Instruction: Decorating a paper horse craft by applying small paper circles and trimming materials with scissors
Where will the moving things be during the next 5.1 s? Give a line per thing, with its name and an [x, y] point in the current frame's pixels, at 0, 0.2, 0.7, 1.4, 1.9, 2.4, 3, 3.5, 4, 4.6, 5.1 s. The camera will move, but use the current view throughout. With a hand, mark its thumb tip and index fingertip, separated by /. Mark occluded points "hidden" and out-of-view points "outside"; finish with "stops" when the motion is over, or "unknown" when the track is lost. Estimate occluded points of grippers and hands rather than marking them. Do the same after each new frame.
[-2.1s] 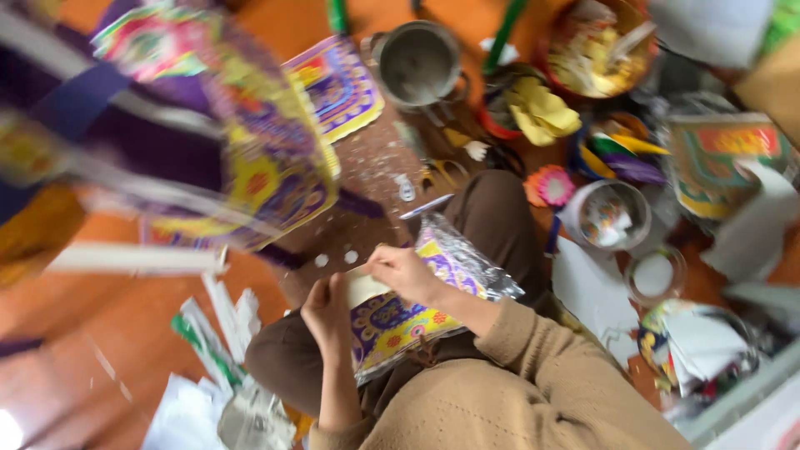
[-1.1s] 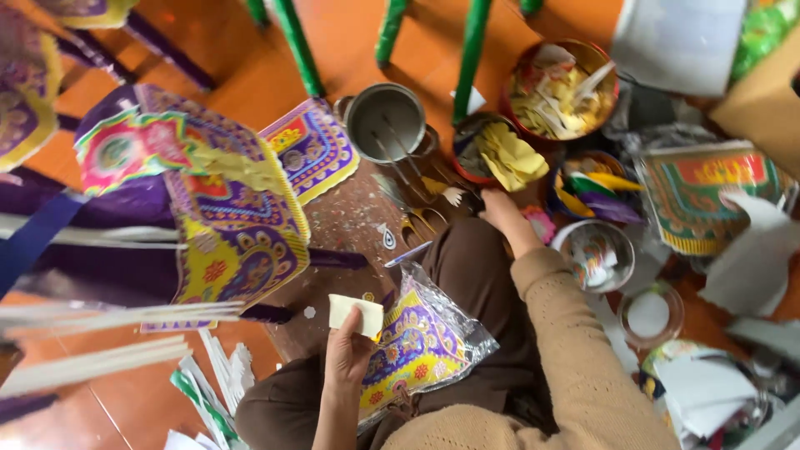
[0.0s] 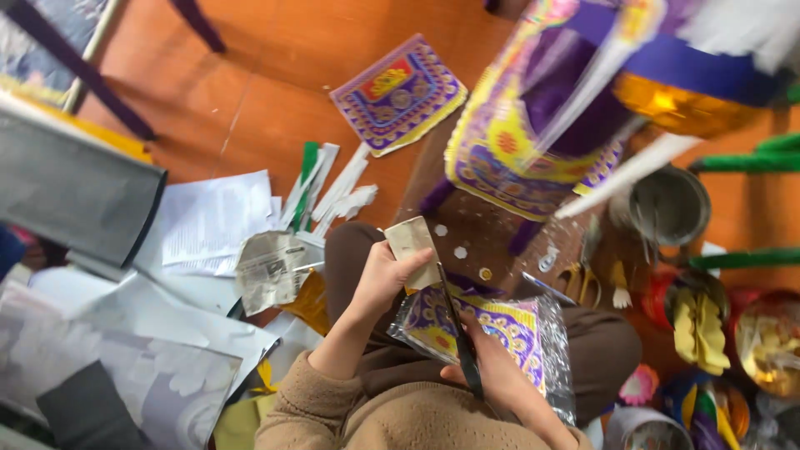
folded cream paper: [411, 247] [395, 245] [379, 242] [350, 234] [343, 217] [314, 206] [321, 205] [328, 210] [331, 216] [389, 232] [395, 239]
black-handled scissors: [460, 335] [446, 330] [432, 318] [384, 271] [374, 198] [373, 221] [366, 263] [369, 252] [401, 257] [602, 265] [608, 244]
left hand: [432, 251]/[429, 254] [414, 248]/[413, 247] [397, 245]/[394, 245] [369, 235]/[364, 231] [351, 206]/[341, 201] [333, 194]/[318, 192] [340, 196]/[326, 193] [349, 199]/[332, 197] [357, 204]/[338, 200] [411, 237]/[393, 224] [412, 244]/[406, 243]
right hand: [436, 370]/[453, 314] [429, 362]/[441, 314] [417, 351]/[429, 305] [370, 298]/[379, 252] [355, 226]/[372, 181] [363, 252]/[371, 218] [349, 284]/[363, 243] [353, 278]/[365, 237] [392, 284]/[399, 251] [606, 288]/[602, 259] [611, 272]/[619, 251]

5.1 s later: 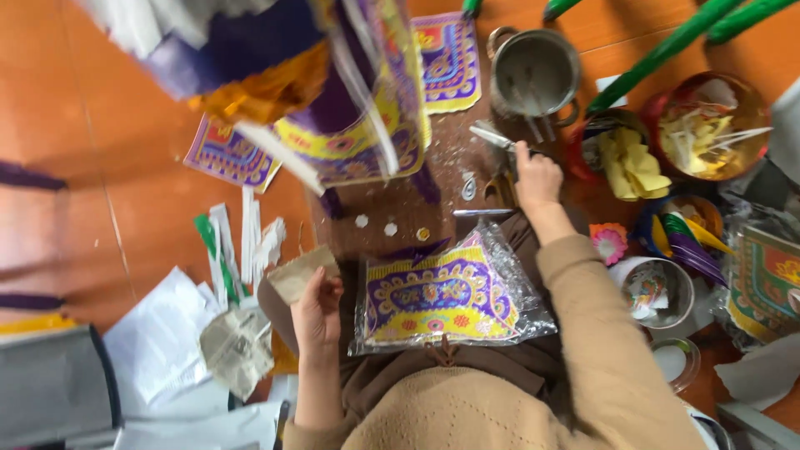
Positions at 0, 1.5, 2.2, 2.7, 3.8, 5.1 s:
folded cream paper: [302, 274] [383, 252] [386, 252] [393, 253] stops
black-handled scissors: [506, 145] [421, 293] [425, 291] [432, 287] [420, 281] [422, 284]
left hand: [322, 267]/[316, 269] [397, 251]/[392, 255] [398, 250]/[394, 256] [372, 237]/[390, 250] [389, 238]/[386, 242] [397, 244]/[393, 246]
right hand: [528, 167]/[522, 144] [402, 332]/[416, 290] [403, 321]/[415, 291] [415, 301]/[430, 283] [397, 301]/[412, 278] [410, 297]/[412, 283]

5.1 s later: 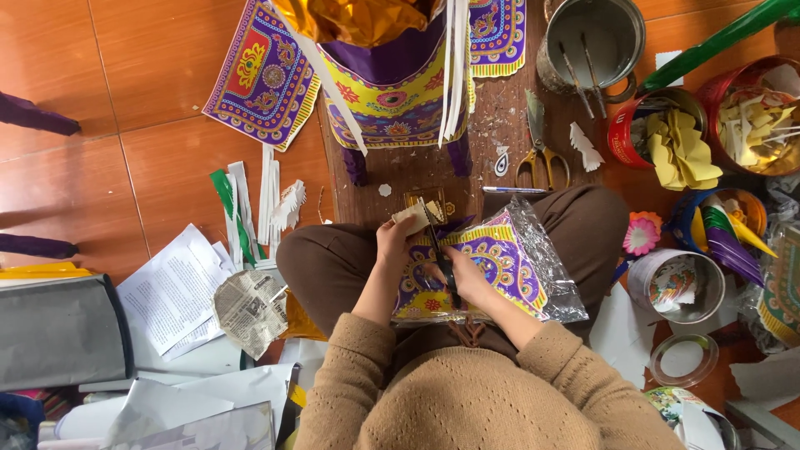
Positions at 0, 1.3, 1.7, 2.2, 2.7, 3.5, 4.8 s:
left hand: [416, 213]/[411, 216] [412, 208]/[408, 206] [416, 209]/[412, 210] [403, 202]/[401, 206] [409, 203]/[408, 208] [418, 213]/[417, 217] [418, 215]/[418, 222]
right hand: [428, 269]/[430, 255] [428, 282]/[431, 250] [427, 275]/[435, 250] [427, 260]/[435, 261] [411, 270]/[424, 249] [426, 273]/[433, 251] [426, 268]/[433, 247]

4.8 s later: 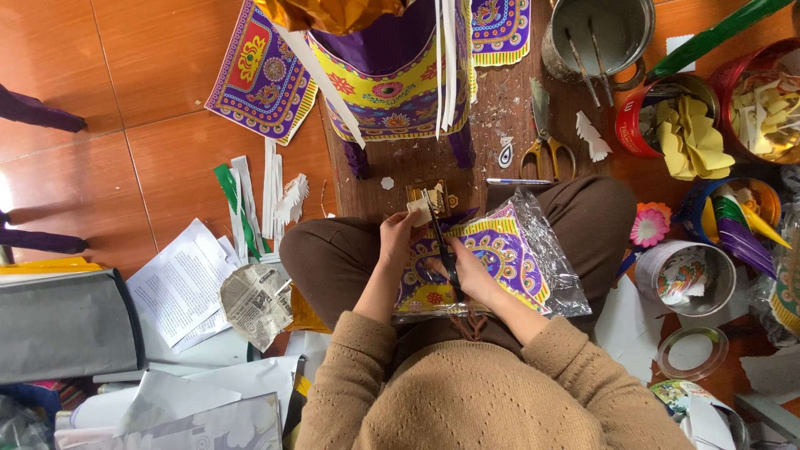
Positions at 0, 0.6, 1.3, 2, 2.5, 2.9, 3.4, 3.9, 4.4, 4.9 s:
folded cream paper: [419, 211] [411, 198] [416, 204] [426, 209] [414, 193] [416, 196] [419, 198] [422, 200] [418, 203] [410, 195]
left hand: [421, 208]/[420, 215] [410, 199]/[410, 203] [416, 202]/[415, 206] [424, 204]/[419, 207] [413, 193]/[413, 195] [417, 196]/[417, 198] [418, 198]/[417, 201] [421, 202]/[421, 206] [421, 202]/[419, 206] [410, 193]/[408, 196]

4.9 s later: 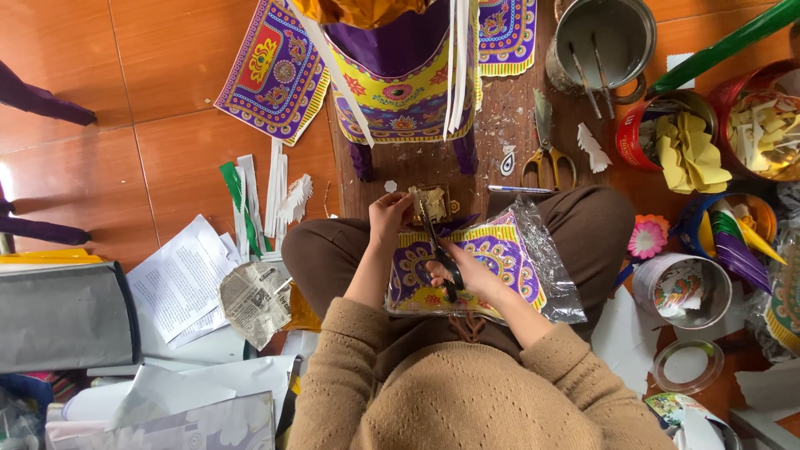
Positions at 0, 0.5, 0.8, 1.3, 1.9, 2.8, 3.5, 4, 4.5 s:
folded cream paper: [412, 196] [413, 195] [402, 196] [351, 188] [315, 181] [292, 190] [347, 168] [300, 161] [300, 161]
black-handled scissors: [439, 250] [436, 250] [428, 252] [378, 247] [346, 233] [337, 219] [583, 218] [645, 250] hidden
left hand: [413, 194]/[411, 198] [414, 194]/[412, 198] [404, 195]/[403, 197] [348, 190]/[348, 191] [312, 187]/[313, 187] [282, 186]/[281, 187] [358, 181]/[356, 174] [331, 184]/[319, 189] [414, 207]/[402, 211]
right hand: [420, 265]/[430, 242] [411, 264]/[429, 237] [403, 264]/[418, 235] [370, 227]/[373, 258] [340, 262]/[338, 222] [323, 241]/[339, 209] [563, 249]/[590, 216] [625, 260]/[649, 246] [645, 234]/[648, 218]

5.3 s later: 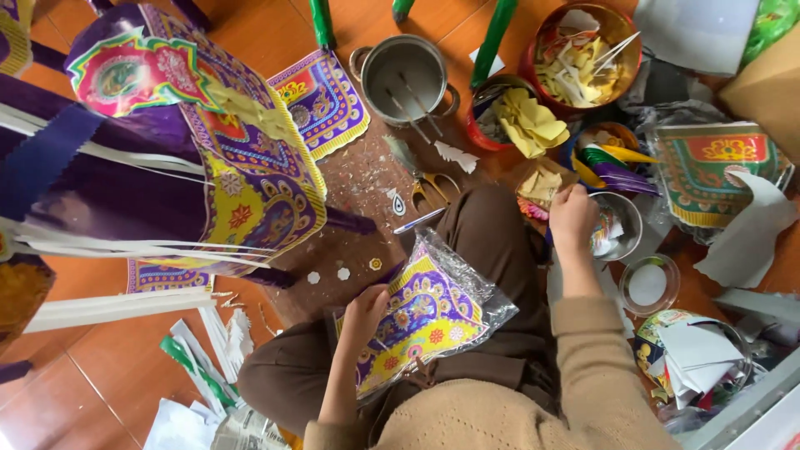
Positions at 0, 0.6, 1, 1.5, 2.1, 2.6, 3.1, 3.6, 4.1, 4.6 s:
small stack of gold paper pieces: [544, 186] [513, 174] stops
purple paper cone: [625, 179] [625, 179] [625, 179] [623, 179] [635, 189] [394, 275] [366, 288] [345, 297] [359, 292] [332, 286]
thin wooden glue brush: [408, 116] [408, 116] [408, 116] [408, 116] [408, 116] [408, 116] [408, 116] [408, 116] [395, 121] [407, 160]
left hand: [383, 295]/[387, 288] [353, 305]/[356, 297] [368, 305]/[370, 297] [368, 307]/[369, 298] [367, 302]/[369, 295] [391, 291]/[384, 264] [355, 317]/[356, 309] [339, 307]/[338, 299] [349, 294]/[352, 285] [332, 296]/[340, 306]
right hand: [569, 191]/[571, 198] [551, 188]/[553, 184] [625, 199]/[623, 197] [620, 191]/[619, 192] [636, 201]/[642, 197] [396, 288]/[396, 284] [344, 316]/[345, 322] [376, 211]/[372, 205] [419, 139]/[410, 133] [439, 182]/[428, 167]

